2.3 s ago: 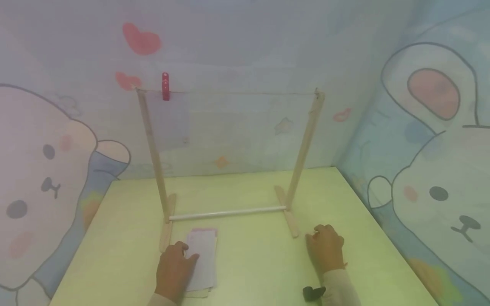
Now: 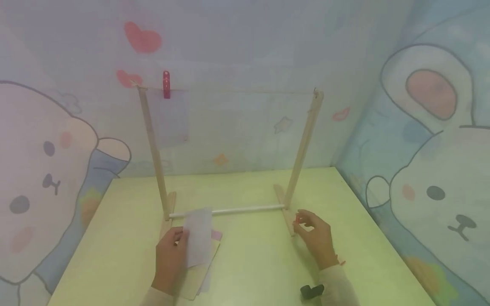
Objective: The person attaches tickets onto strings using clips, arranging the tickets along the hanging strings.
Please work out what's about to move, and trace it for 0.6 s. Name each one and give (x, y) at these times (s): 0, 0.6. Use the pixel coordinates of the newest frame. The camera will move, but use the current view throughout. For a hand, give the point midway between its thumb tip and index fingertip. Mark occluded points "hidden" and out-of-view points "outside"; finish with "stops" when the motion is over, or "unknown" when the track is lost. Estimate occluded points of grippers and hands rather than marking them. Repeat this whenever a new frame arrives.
white paper ticket: (198, 237) (198, 148)
red clip: (299, 222) (255, 128)
left hand: (190, 225) (190, 143)
right hand: (291, 213) (255, 128)

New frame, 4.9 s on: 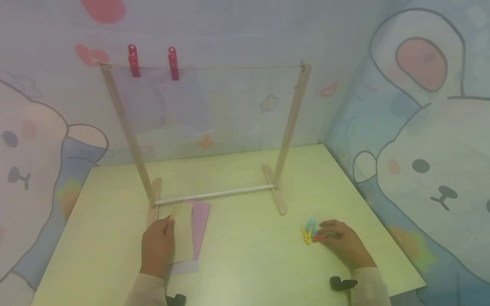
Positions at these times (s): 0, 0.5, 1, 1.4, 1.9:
yellow paper ticket: (181, 232) (181, 231) (181, 231) (182, 230) (181, 221)
red clip: (319, 237) (313, 231) (316, 228) (320, 222) (319, 213)
right hand: (312, 229) (311, 224) (313, 226) (317, 220) (317, 205)

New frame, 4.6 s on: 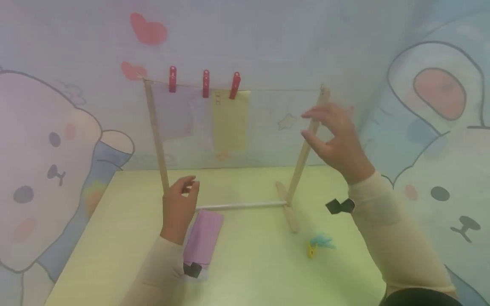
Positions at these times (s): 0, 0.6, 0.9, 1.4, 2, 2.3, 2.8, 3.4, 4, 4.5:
pink paper ticket: (204, 238) (205, 238) (205, 239) (206, 240) (206, 237) (206, 236) (206, 234) (207, 233) (227, 188) (253, 135)
light blue clip: (326, 244) (326, 244) (325, 241) (324, 240) (325, 240) (328, 235) (329, 235) (335, 232) (328, 162) (284, 87)
left hand: (199, 177) (200, 222) (200, 226) (198, 226) (195, 223) (195, 222) (194, 220) (197, 218) (215, 182) (238, 133)
right hand: (299, 126) (320, 231) (319, 236) (320, 235) (322, 233) (326, 229) (326, 228) (332, 223) (327, 160) (281, 90)

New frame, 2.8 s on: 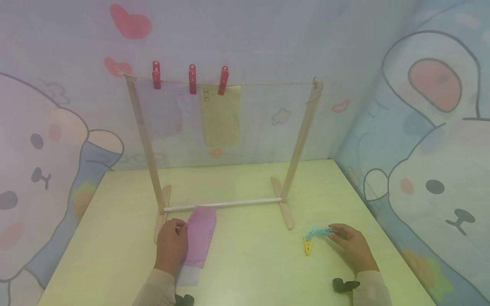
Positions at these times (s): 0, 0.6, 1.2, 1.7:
pink paper ticket: (200, 235) (200, 233) (218, 187) (243, 132)
light blue clip: (324, 232) (330, 229) (321, 159) (272, 81)
left hand: (188, 220) (190, 218) (207, 181) (229, 130)
right hand: (322, 224) (328, 219) (321, 157) (272, 85)

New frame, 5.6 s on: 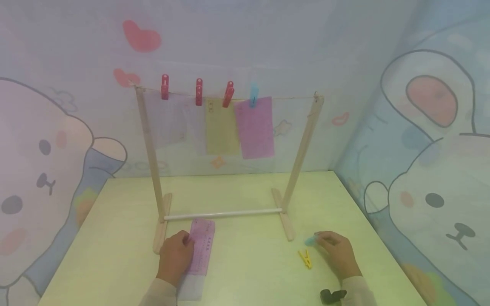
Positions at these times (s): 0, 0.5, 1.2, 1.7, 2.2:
pink printed paper ticket: (201, 247) (199, 245) (199, 235) (230, 190) (269, 138)
light blue clip: (312, 241) (310, 240) (319, 237) (321, 187) (308, 100)
left hand: (193, 234) (192, 231) (194, 223) (220, 182) (257, 134)
right hand: (309, 232) (309, 231) (317, 228) (320, 181) (308, 101)

